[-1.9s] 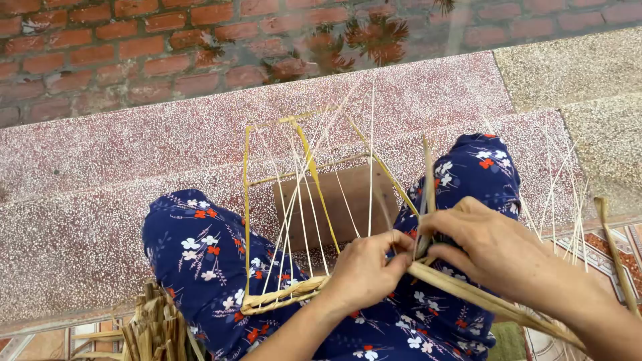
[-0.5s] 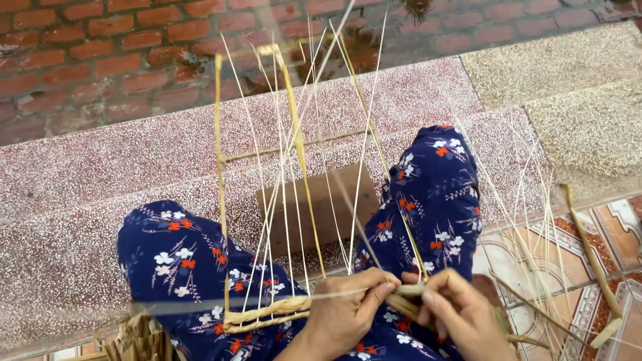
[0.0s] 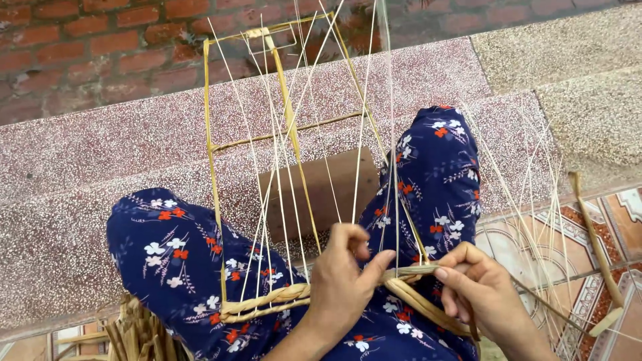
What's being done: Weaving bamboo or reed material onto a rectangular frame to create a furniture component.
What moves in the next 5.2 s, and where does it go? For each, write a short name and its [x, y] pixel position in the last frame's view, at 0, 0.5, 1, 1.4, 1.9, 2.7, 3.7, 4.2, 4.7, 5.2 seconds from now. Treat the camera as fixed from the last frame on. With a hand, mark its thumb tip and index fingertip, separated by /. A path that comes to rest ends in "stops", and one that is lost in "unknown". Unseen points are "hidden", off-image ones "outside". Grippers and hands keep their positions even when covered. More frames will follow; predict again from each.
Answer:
rectangular weaving frame with thin white ribs: [299, 160] [301, 158] [299, 156] [296, 155] [302, 155] [303, 153] [301, 158] [302, 162] [310, 159] [312, 170]
long thick dried reed strand: [431, 312] [438, 326] [441, 310] [479, 246] [476, 143] [489, 159] [451, 272] [462, 273] [452, 278] [467, 318]
short tapered dried reed strand: [421, 271] [427, 288] [467, 281] [447, 281] [421, 281] [429, 289] [446, 282] [478, 303] [427, 249] [409, 222]
left hand: [389, 251]/[364, 238] [405, 283]/[404, 273] [401, 274]/[401, 268] [404, 275]/[400, 276] [398, 265]/[399, 266] [405, 279]/[402, 271] [416, 262]/[423, 259] [430, 280]/[405, 252] [429, 277]/[411, 276] [422, 273]/[418, 266]
right hand: [444, 267]/[444, 269] [451, 293]/[454, 294] [451, 331]/[445, 313] [412, 269]/[424, 267] [441, 286]/[434, 270] [404, 269]/[410, 265] [465, 275]/[463, 263] [469, 270]/[484, 259] [443, 257]/[428, 225] [450, 267]/[439, 257]

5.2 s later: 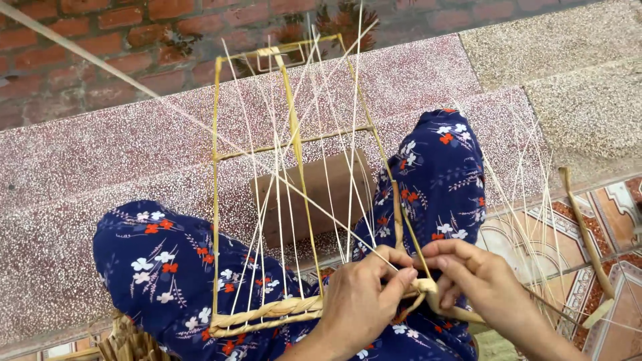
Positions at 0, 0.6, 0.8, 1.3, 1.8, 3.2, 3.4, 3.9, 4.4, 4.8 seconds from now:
rectangular weaving frame with thin white ribs: [301, 170] [308, 171] [302, 165] [300, 164] [297, 163] [312, 178] [308, 175] [304, 173] stops
long thick dried reed strand: [456, 313] [451, 322] [445, 310] [457, 320] [448, 314] [418, 261] [413, 259] [401, 267] [394, 267] [358, 316]
short tapered dried reed strand: [398, 221] [424, 256] [440, 260] [433, 264] [395, 270] [386, 290] [381, 308] stops
left hand: [412, 271]/[407, 264] [413, 276]/[406, 289] [412, 268]/[392, 264] [406, 268]/[380, 282] [418, 267]/[420, 259] [402, 267]/[400, 266] [385, 233]/[381, 234] [393, 251]/[386, 239] [400, 270]/[379, 274] [332, 347]/[345, 326]
right hand: [440, 263]/[428, 254] [450, 278]/[443, 273] [463, 279]/[460, 270] [440, 237]/[427, 229] [452, 303]/[447, 301] [437, 272]/[424, 241] [426, 277]/[424, 235] [418, 280]/[414, 258] [418, 288]/[412, 265] [417, 288]/[408, 274]

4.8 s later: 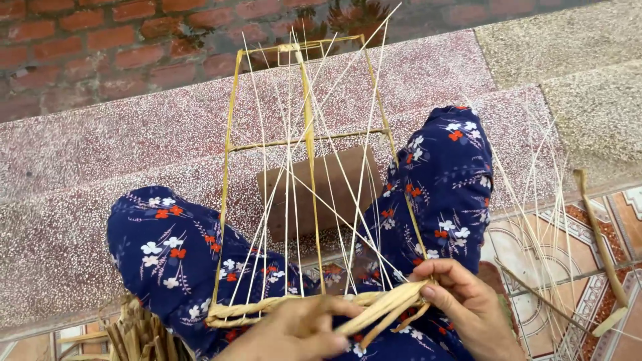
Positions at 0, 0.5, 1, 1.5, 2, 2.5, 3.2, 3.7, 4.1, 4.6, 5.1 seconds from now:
long thick dried reed strand: [366, 316] [257, 283] [311, 344] [384, 333] [383, 334] [399, 334] [389, 328] [390, 323] [386, 329] [393, 332] [411, 317]
short tapered dried reed strand: [386, 322] [376, 315] [383, 266] [412, 226] [381, 283] [379, 313] [369, 308] hidden hidden hidden hidden
long dried reed strand with dark tip: hidden hidden hidden hidden hidden hidden [116, 319] [247, 332] [270, 330] [271, 332] [274, 338]
left hand: [339, 346]/[353, 325] [274, 292]/[295, 278] [291, 302]/[323, 299] [420, 262]/[416, 262] [395, 286]/[383, 281] [214, 299]/[214, 284] [97, 299]/[86, 310] [369, 312]/[402, 278] [408, 275]/[408, 273] [420, 308]/[405, 288] [415, 288]/[410, 287]
right hand: [426, 290]/[417, 275] [424, 297]/[420, 272] [415, 279]/[411, 264] [438, 270]/[433, 262] [423, 283]/[414, 264] [426, 274]/[423, 271] [422, 267]/[419, 268] [421, 266]/[421, 255] [445, 284]/[446, 278] [448, 301]/[453, 290] [443, 301]/[448, 290]

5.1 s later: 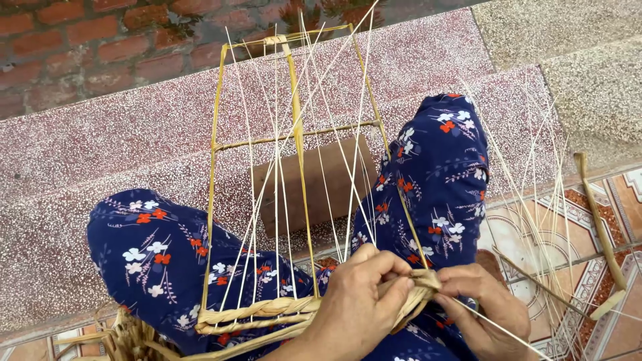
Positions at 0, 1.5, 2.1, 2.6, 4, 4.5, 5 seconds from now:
rectangular weaving frame with thin white ribs: [301, 163] [306, 161] [306, 163] [314, 169] [305, 147] [305, 147] [309, 149]
long thick dried reed strand: [406, 313] [396, 330] [412, 310] [316, 313] [238, 270] [249, 295] [237, 298]
long dried reed strand with dark tip: [266, 339] [253, 351] [301, 335] [341, 321] [376, 312] [225, 354] [226, 325]
left hand: [409, 285]/[405, 283] [421, 285]/[417, 278] [415, 305]/[412, 291] [381, 272]/[383, 283] [368, 302]/[345, 293] [368, 303]/[360, 283] [344, 295]/[340, 281]
right hand: [440, 295]/[444, 284] [477, 311]/[474, 302] [409, 243]/[411, 250] [406, 285]/[401, 268] [398, 266]/[404, 266] [398, 265]/[400, 258] [384, 289]/[380, 279]

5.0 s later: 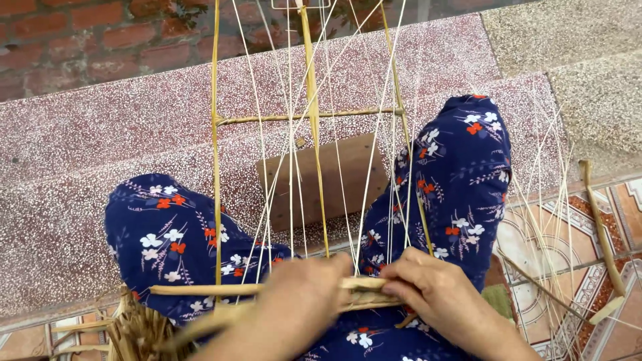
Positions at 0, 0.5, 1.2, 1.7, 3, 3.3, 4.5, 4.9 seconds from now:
rectangular weaving frame with thin white ribs: [317, 145] [315, 147] [319, 141] [316, 138] [316, 162] [319, 161] [325, 164] [324, 162]
long thick dried reed strand: [241, 290] [247, 283] [247, 314] [241, 314] [221, 344] [371, 290] [413, 170] [239, 267]
long dried reed strand with dark tip: [231, 316] [315, 199] [295, 155] [227, 201] [235, 245] [232, 236] stops
left hand: [347, 289]/[343, 276] [376, 279]/[377, 262] [352, 247]/[361, 269] [355, 264]/[339, 241] [358, 286]/[340, 287] [340, 306]/[328, 249] [384, 225]/[376, 234] [360, 270]/[353, 234]
right hand: [387, 285]/[383, 275] [392, 271]/[390, 266] [393, 263]/[392, 264] [381, 281]/[375, 273] [392, 246]/[391, 244] [391, 249]/[390, 248] [398, 249]/[390, 241] [386, 275]/[376, 272]

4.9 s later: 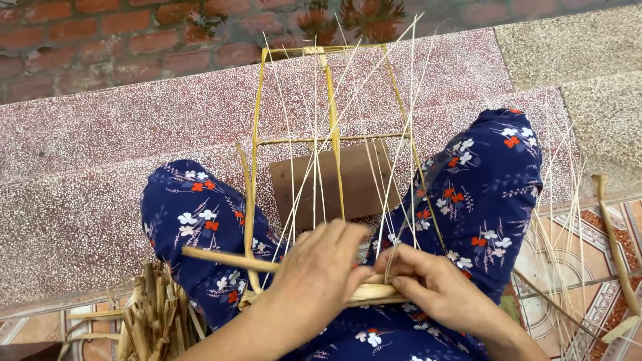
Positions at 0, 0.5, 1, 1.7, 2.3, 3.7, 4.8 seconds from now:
long thick dried reed strand: [256, 264] [252, 295] [340, 278] [261, 246] hidden hidden [299, 242]
long dried reed strand with dark tip: [249, 236] [249, 236] [285, 246] [355, 176] [288, 208] [202, 320] [196, 337]
left hand: [372, 271]/[365, 236] [347, 305]/[357, 290] [251, 255]/[244, 230] [370, 263]/[366, 273] [347, 292]/[357, 299] [342, 292]/[337, 291] [314, 279]/[313, 276]
right hand: [395, 279]/[385, 275] [407, 255]/[405, 245] [379, 281]/[380, 275] [389, 270]/[384, 262] [370, 269]/[368, 268] [364, 290]/[363, 285] [368, 266]/[358, 249]

